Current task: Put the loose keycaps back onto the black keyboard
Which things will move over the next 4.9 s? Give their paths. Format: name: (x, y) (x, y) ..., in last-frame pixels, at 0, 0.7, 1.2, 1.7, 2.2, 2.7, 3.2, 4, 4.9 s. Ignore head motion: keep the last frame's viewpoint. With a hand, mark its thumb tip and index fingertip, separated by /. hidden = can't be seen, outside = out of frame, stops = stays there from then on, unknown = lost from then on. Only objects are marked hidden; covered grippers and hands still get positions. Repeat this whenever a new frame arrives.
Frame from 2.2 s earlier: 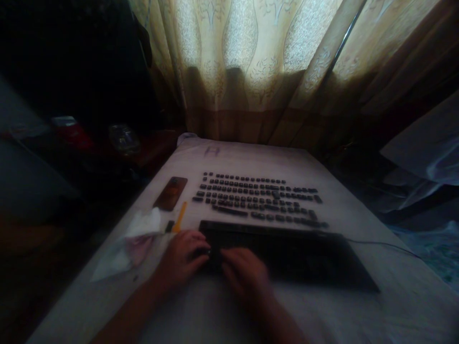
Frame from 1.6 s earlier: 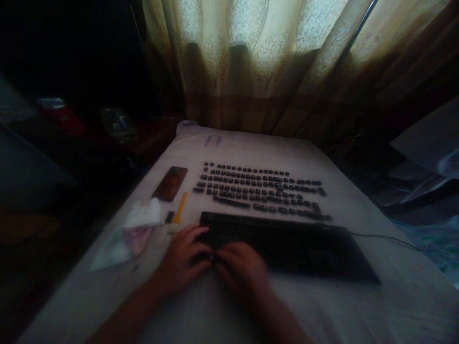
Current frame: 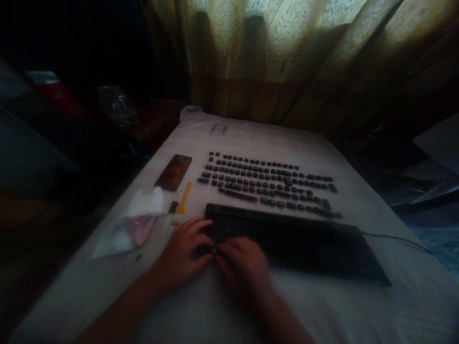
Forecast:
left hand: (207, 252)/(210, 247) (207, 251)/(211, 246) (207, 252)/(212, 247) (194, 251)/(197, 240) (196, 252)/(198, 238) (196, 253)/(199, 237) (200, 253)/(200, 235) (200, 253)/(199, 235) (196, 223)/(199, 220)
right hand: (219, 252)/(217, 250) (220, 251)/(217, 250) (221, 252)/(216, 246) (227, 250)/(223, 244) (222, 253)/(217, 248) (223, 253)/(216, 249) (223, 253)/(218, 256) (228, 252)/(219, 249) (276, 235)/(265, 231)

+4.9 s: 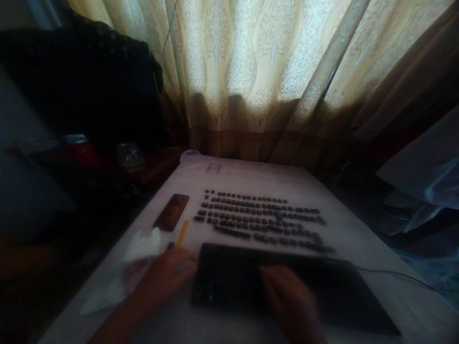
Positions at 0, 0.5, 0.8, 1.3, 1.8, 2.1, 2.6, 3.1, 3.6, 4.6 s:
small black keycap: (217, 227) (217, 227) (216, 226) (216, 230) (224, 291) (223, 297) stops
left hand: (192, 266)/(196, 262) (212, 228)/(214, 230) (213, 229)/(215, 227) (213, 235)/(216, 230) (219, 297)/(224, 289) (217, 301)/(222, 293) (217, 302)/(220, 295) (215, 301)/(219, 296) (214, 297)/(218, 294) (216, 295)/(221, 293)
right hand: (269, 275)/(259, 271) (277, 276)/(266, 271) (277, 276)/(265, 272) (275, 277)/(263, 273) (258, 287)/(246, 283) (256, 290)/(244, 287) (237, 309)/(223, 303) (237, 311)/(222, 301) (234, 304)/(222, 299) (229, 299)/(222, 299)

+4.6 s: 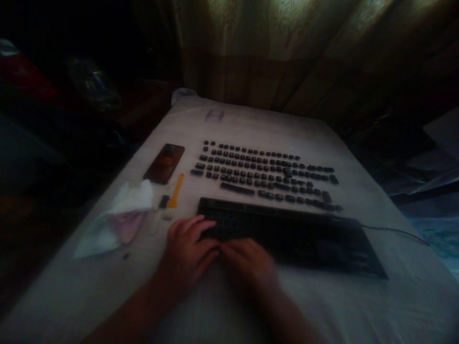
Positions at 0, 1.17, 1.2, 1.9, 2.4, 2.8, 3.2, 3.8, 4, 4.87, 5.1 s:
small black keycap: (219, 248) (211, 252) (211, 252) (211, 252) (211, 252) (211, 252) (211, 252) (211, 252) (211, 252) hidden hidden
long black spacebar keycap: (237, 189) (237, 189) (237, 189) (237, 189) (237, 189) (237, 189) (235, 189) (233, 190) (221, 213) (240, 239) (247, 244)
left hand: (213, 246)/(218, 244) (191, 226)/(197, 225) (191, 226)/(197, 224) (189, 219)/(195, 213) (189, 219)/(195, 212) (190, 220)/(196, 213) (190, 220)/(196, 214) (191, 219)/(195, 212) (199, 222)/(199, 207) (223, 240)/(228, 229) (231, 248)/(237, 236)
right hand: (227, 252)/(219, 250) (228, 258)/(218, 252) (228, 258)/(217, 252) (227, 255)/(218, 253) (227, 258)/(217, 254) (250, 213)/(243, 208) (248, 192)/(246, 195) (250, 195)/(247, 198) (245, 220)/(243, 227) (258, 250)/(250, 239) (259, 252)/(251, 241)

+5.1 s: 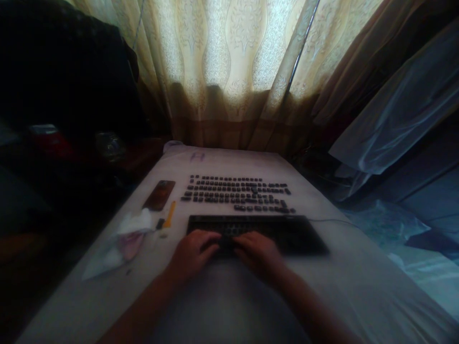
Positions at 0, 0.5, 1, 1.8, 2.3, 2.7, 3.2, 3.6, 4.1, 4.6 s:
long black spacebar keycap: (227, 243) (220, 250) (221, 252) stops
left hand: (215, 246)/(219, 237) (198, 250)/(202, 248) (200, 262)/(205, 257) (215, 272)/(220, 255) (218, 271)/(224, 254) (217, 271)/(223, 255) stops

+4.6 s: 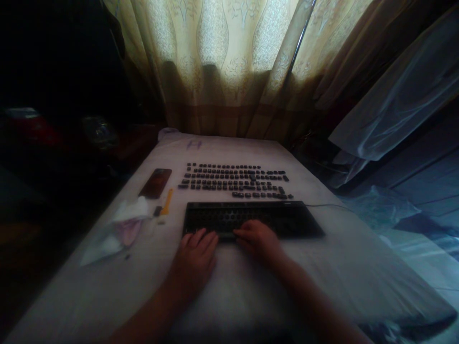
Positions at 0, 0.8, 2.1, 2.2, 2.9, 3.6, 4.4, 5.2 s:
long black spacebar keycap: (222, 236) (220, 236) (225, 234) (228, 235) (231, 240) (228, 240) (222, 236) (224, 237)
left hand: (212, 253)/(218, 239) (201, 242)/(206, 228) (209, 235)/(213, 232) (211, 238)/(214, 235) (208, 247)/(213, 247) (209, 245)/(213, 239) (191, 236)/(192, 219) (205, 248)/(213, 239)
right hand: (239, 239)/(232, 233) (238, 235)/(232, 232) (240, 232)/(234, 230) (242, 235)/(238, 230) (253, 239)/(247, 243) (246, 243)/(242, 237) (246, 236)/(241, 231) (244, 237)/(239, 233)

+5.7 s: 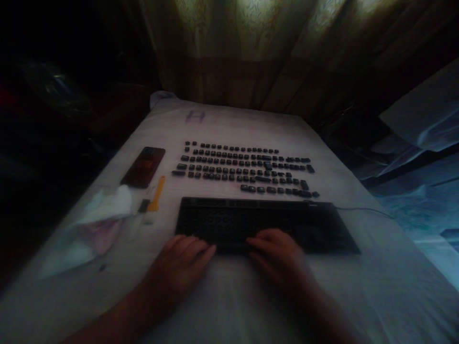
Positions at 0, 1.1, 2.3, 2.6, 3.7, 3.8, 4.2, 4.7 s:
left hand: (200, 261)/(214, 250) (195, 246)/(201, 221) (207, 246)/(216, 237) (208, 246)/(212, 240) (208, 245)/(212, 241) (208, 245)/(211, 241) (204, 243)/(211, 240) (203, 248)/(215, 244)

